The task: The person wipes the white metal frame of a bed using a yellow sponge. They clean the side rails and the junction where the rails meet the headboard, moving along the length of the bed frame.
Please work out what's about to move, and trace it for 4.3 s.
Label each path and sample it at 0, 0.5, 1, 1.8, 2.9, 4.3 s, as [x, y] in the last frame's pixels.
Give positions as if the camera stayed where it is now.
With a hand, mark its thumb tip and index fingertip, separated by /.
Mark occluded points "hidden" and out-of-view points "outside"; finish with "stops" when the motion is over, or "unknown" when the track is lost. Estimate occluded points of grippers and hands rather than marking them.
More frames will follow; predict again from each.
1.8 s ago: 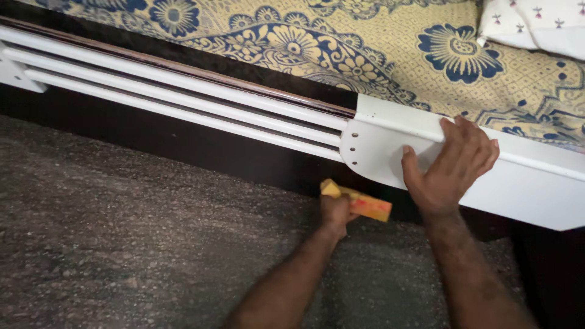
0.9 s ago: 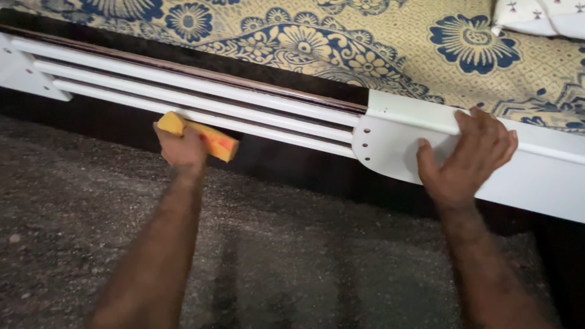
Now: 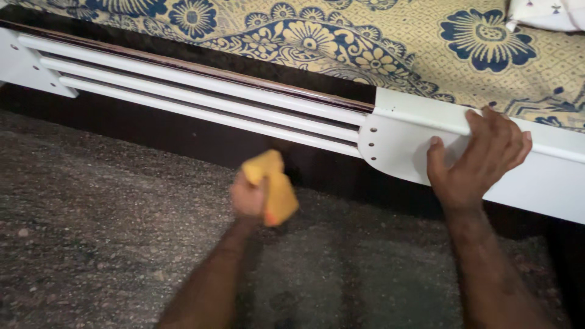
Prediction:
yellow sponge: [272, 186] [226, 151] [229, 177] [205, 158] [295, 169] [208, 145]
left hand: [265, 177]/[259, 165] [230, 147]/[209, 126] [228, 174]/[215, 159] [198, 154]/[190, 146] [288, 175]/[288, 171] [201, 140]/[177, 127]
right hand: [439, 145]/[470, 121] [440, 139]/[475, 121] [438, 142]/[473, 117] [443, 143]/[476, 119] [442, 138]/[481, 117] [442, 143]/[473, 119]

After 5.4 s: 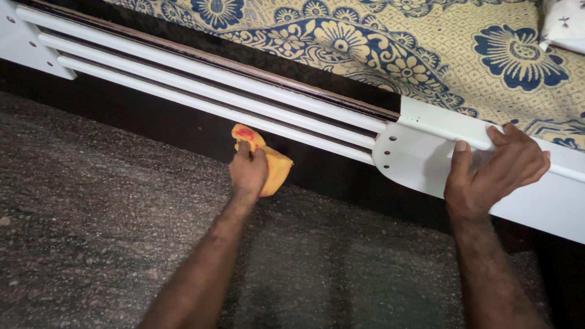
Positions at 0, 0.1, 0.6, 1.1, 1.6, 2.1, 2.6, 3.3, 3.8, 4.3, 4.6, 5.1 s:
yellow sponge: [262, 161] [267, 163] [276, 177] [228, 143] [292, 170] [325, 195] [341, 229] [398, 215] [262, 170] [401, 202] [425, 164] [328, 158]
left hand: [259, 149]/[248, 139] [262, 151]/[252, 141] [281, 165]/[279, 163] [224, 128]/[204, 116] [296, 160]/[270, 142] [330, 212]/[336, 181] [345, 245]/[322, 186] [344, 220]/[338, 189] [365, 189]/[368, 139] [307, 92]/[313, 65] [298, 81]/[312, 65] [305, 87]/[312, 59]
right hand: [460, 149]/[491, 140] [460, 150]/[490, 140] [463, 154]/[489, 137] [458, 152]/[488, 137] [459, 149]/[491, 139] [457, 149]/[505, 129] [338, 247]/[353, 223] [404, 202]/[411, 199] [273, 196]/[270, 166] [404, 221]/[402, 197] [434, 184]/[433, 158] [337, 178]/[317, 155]

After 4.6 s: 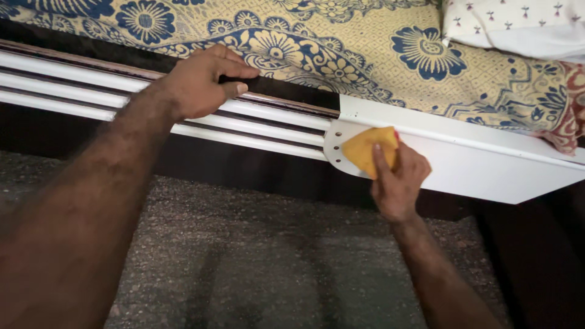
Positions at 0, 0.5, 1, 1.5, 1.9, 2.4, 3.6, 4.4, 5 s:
yellow sponge: [372, 152] [286, 159] [298, 120] [311, 130] [309, 131] [342, 120] [379, 128] [472, 144] [467, 146]
left hand: [246, 89]/[257, 72] [254, 95]/[257, 67] [291, 109]/[279, 85] [289, 112]/[275, 86] [287, 113]/[273, 88] [267, 76]/[262, 66] [242, 101]/[240, 77] [347, 123]/[355, 108] [356, 123]/[353, 117]
right hand: [381, 168]/[377, 146] [298, 177]/[276, 158] [309, 165]/[308, 127] [341, 228]/[350, 205] [324, 229]/[354, 171] [336, 133]/[318, 100] [365, 139]/[348, 114] [450, 156]/[450, 132] [441, 159]/[448, 124]

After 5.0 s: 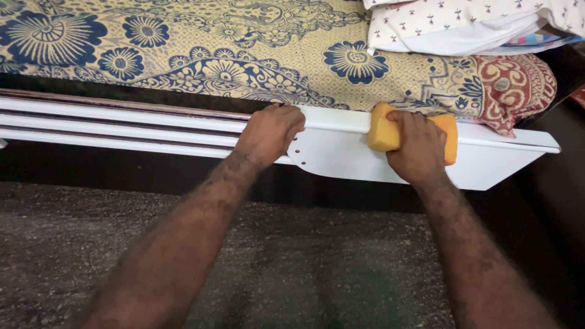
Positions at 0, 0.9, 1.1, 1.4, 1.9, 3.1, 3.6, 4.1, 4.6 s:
left hand: [303, 126]/[300, 121] [302, 128]/[299, 125] [302, 126]/[296, 123] [293, 118]/[292, 117] [295, 124]/[292, 117] [294, 118]/[282, 120] [294, 120]/[283, 120] [295, 120]/[282, 120] [298, 122]/[283, 111]

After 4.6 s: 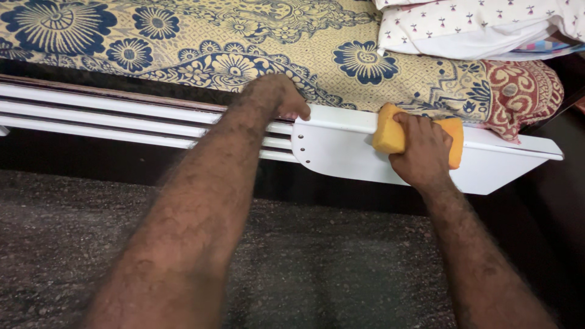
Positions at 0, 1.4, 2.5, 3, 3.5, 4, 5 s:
yellow sponge: [417, 135] [418, 135] [418, 136] [417, 138] [291, 113] [387, 130] [398, 139]
left hand: [305, 119]/[290, 109] [307, 116]/[293, 108] [310, 120]/[291, 104] [300, 115]/[291, 110] [231, 101]/[238, 89] [228, 106]/[235, 94] [357, 130]/[352, 119]
right hand: [397, 154]/[397, 118] [397, 153]/[398, 117] [397, 156]/[398, 119] [397, 155]/[396, 120] [275, 131]/[263, 97] [375, 148]/[360, 121] [387, 158]/[397, 126]

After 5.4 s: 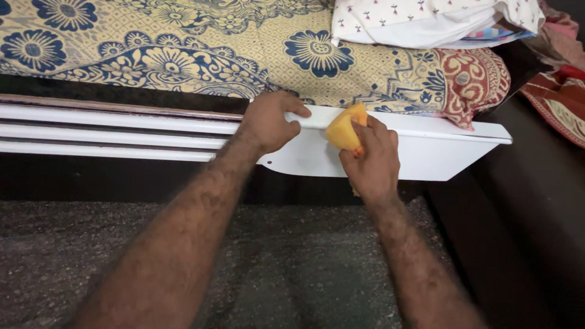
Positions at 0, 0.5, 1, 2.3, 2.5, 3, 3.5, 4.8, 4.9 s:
left hand: [296, 126]/[304, 115] [298, 128]/[304, 115] [300, 129]/[302, 115] [258, 120]/[257, 106] [258, 118]/[256, 106] [252, 117]/[260, 103] [255, 116]/[255, 103] [259, 115]/[246, 103] [257, 116]/[246, 104]

